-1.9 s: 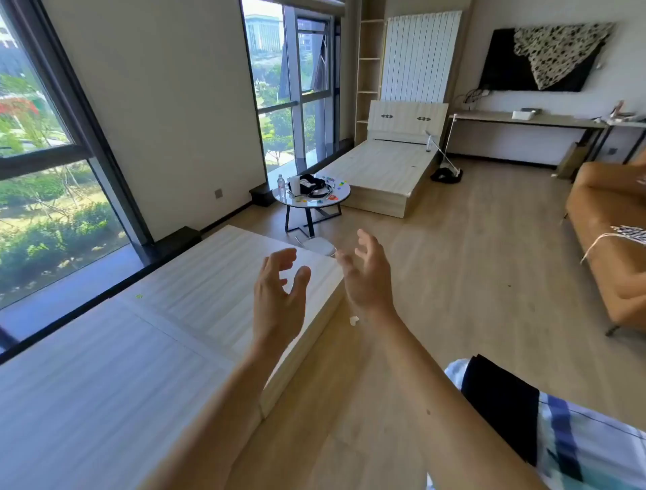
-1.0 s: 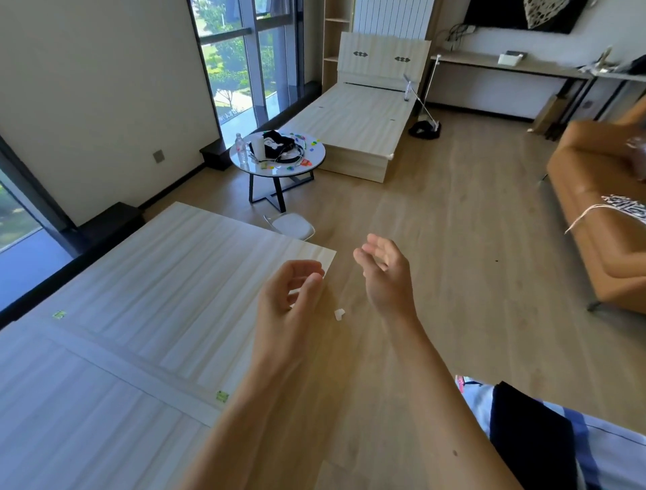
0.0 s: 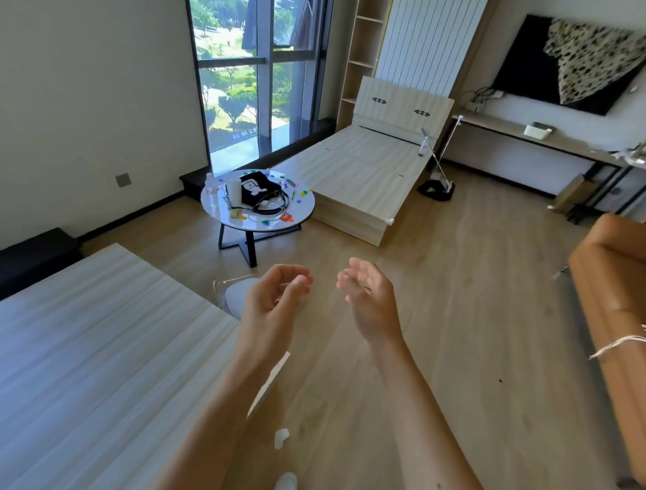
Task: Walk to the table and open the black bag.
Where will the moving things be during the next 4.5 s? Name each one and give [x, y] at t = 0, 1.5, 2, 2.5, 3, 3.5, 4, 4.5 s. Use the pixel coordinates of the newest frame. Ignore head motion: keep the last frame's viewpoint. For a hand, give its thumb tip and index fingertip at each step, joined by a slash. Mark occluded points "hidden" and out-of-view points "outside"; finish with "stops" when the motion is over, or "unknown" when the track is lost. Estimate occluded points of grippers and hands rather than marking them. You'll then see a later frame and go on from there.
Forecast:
left hand: [299, 278]/[310, 275] [352, 122]/[356, 123] [331, 112]/[333, 113] [312, 108]/[312, 110] [290, 120]/[292, 121] [284, 163]/[285, 163] [279, 188]/[278, 189] [275, 193]/[273, 193]
right hand: [341, 275]/[346, 261] [361, 130]/[359, 130] [337, 119]/[334, 122] [308, 120]/[304, 121] [294, 133]/[291, 135] [283, 163]/[280, 165] [275, 186]/[271, 183] [277, 190]/[270, 189]

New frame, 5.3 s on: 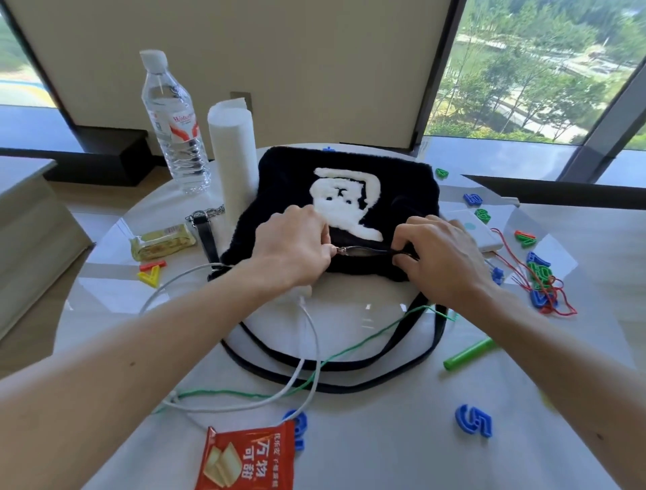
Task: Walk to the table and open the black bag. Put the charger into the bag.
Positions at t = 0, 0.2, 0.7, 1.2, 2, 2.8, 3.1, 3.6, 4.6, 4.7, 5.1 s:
black plush bag with white rabbit: [343, 207] [344, 207] [340, 212] [344, 220] [318, 203] [318, 203] [318, 203] [318, 203] [342, 211] [333, 209] [347, 200]
white charger with cable: [301, 290] [301, 290] [301, 290] [288, 285] [332, 196] [358, 260] [369, 260] [384, 234] [450, 175] [401, 187] [333, 206]
left hand: [335, 243]/[325, 251] [281, 239]/[267, 244] [241, 254]/[228, 259] [247, 232]/[246, 229] [359, 235]/[344, 197] [397, 245]/[415, 241] [412, 261]/[403, 256] [364, 192]/[388, 206] [298, 227]/[324, 186] [303, 221]/[324, 169] [288, 202]/[322, 163]
right hand: [395, 257]/[397, 252] [397, 251]/[400, 249] [391, 259]/[399, 254] [294, 308]/[315, 309] [387, 144]/[385, 168] [434, 179]/[395, 213] [403, 187]/[375, 216] [370, 228]/[350, 186] [413, 197]/[434, 126] [368, 215]/[375, 149] [327, 224]/[311, 184]

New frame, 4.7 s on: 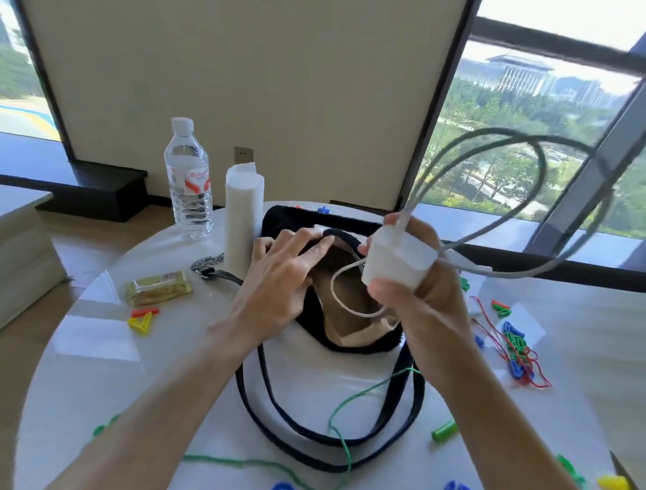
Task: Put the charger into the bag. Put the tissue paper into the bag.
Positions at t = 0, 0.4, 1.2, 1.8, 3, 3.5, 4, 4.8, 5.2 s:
black plush bag with white rabbit: [333, 271] [348, 265] [329, 250] [341, 273] [334, 276] [345, 273] [331, 270] [334, 280] [334, 280]
white charger with cable: [399, 261] [332, 267] hidden hidden hidden hidden hidden hidden hidden
small white power bank with cord: [455, 296] [455, 296] [455, 296] hidden [420, 283] hidden hidden hidden hidden
white tissue paper roll: [243, 217] [243, 217] [243, 217] [243, 217] [243, 217] [243, 217] [243, 217] [244, 197] [281, 193]
left hand: [303, 279]/[328, 234] [293, 261]/[327, 229] [295, 275]/[334, 224] [316, 296]/[326, 296] [312, 283]/[317, 270] [303, 285]/[334, 236] [299, 293]/[330, 264] [281, 218]/[226, 198] [302, 175]/[290, 154]
right hand: [371, 284]/[379, 228] [326, 283]/[314, 246] [347, 283]/[332, 267] [426, 268]/[407, 267] [438, 275]/[412, 287] [317, 281]/[327, 269] [317, 288]/[320, 279] [306, 303]/[317, 291] [354, 266]/[372, 237]

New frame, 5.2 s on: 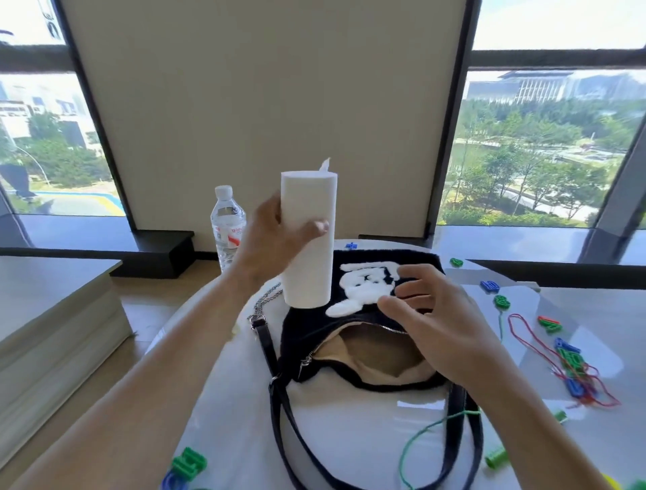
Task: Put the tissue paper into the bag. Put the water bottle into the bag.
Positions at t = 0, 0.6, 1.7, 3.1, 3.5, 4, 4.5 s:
black plush bag with white rabbit: [363, 313] [363, 313] [369, 309] [351, 286] [349, 293] [284, 315] [284, 315]
white tissue paper roll: [308, 238] [350, 304] [463, 270] hidden hidden hidden hidden
left hand: [324, 222]/[312, 206] [363, 279]/[364, 259] [343, 348]/[343, 346] [330, 310]/[349, 283] [330, 324]/[337, 325] [255, 292]/[249, 293] [220, 290]/[208, 286]
right hand: [378, 295]/[392, 267] [398, 287]/[405, 295] [456, 275]/[459, 255] [361, 345]/[373, 303] [350, 352]/[363, 359] [223, 226]/[241, 207] [219, 239]/[242, 217]

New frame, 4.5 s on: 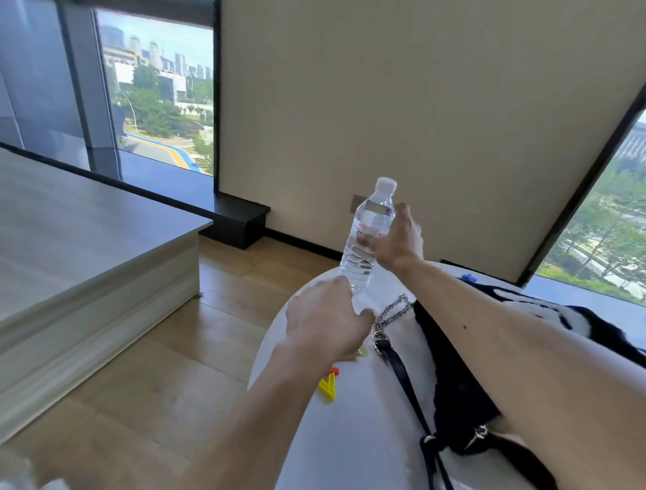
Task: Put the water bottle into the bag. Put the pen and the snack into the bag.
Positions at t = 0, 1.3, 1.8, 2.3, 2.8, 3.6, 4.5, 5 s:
black plush bag with white rabbit: [479, 374] [616, 400] [623, 383] [632, 418] outside outside outside outside
clear plastic water bottle: [367, 234] outside [600, 411] [558, 408] [616, 475] stops
yellow-green snack packet: [355, 353] [355, 353] [355, 353] [355, 353] [355, 353] [355, 353] [358, 341] [360, 334]
left hand: [370, 302]/[348, 290] [526, 393]/[553, 334] [536, 391]/[576, 313] [512, 426]/[525, 399] outside/[624, 476] [507, 394]/[530, 379] [355, 353]/[363, 328] [342, 343]/[347, 308]
right hand: [356, 235]/[386, 216] [614, 434]/outside [532, 343]/[523, 309] [554, 433]/[531, 402] outside outside outside outside

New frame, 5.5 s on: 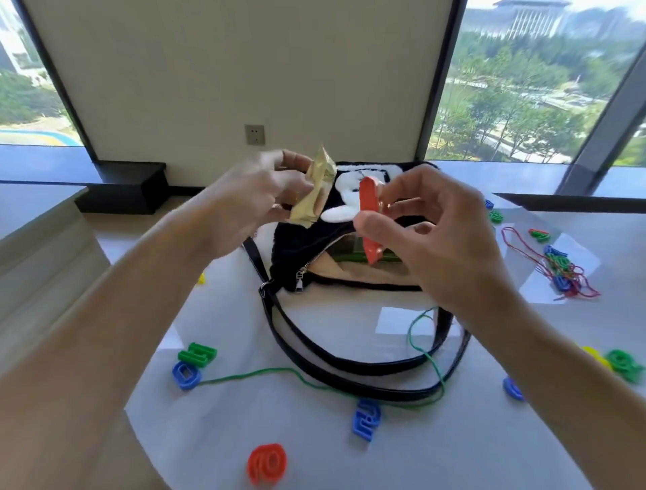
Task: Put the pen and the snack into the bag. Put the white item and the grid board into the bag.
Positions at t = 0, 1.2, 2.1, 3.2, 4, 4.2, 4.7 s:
black plush bag with white rabbit: [343, 227] [383, 206] [377, 199] [380, 122] [356, 172] [357, 173] [359, 193]
red snack packet: [369, 219] [401, 259] hidden hidden hidden hidden hidden
yellow-green snack packet: [314, 189] [388, 276] hidden hidden hidden hidden hidden
flat white rectangular block: hidden hidden hidden [386, 86] [358, 174] [356, 169] [413, 84]
left hand: [309, 185]/[318, 175] [321, 227]/[324, 212] [332, 242]/[334, 214] [391, 158]/[382, 160] [349, 174]/[351, 175] [352, 176]/[353, 176] [352, 237]/[357, 224]
right hand: [351, 214]/[377, 205] [394, 251]/[418, 255] [338, 237]/[335, 248] [429, 135]/[417, 123] [373, 191]/[375, 176] [372, 188]/[374, 178] [425, 106]/[421, 112]

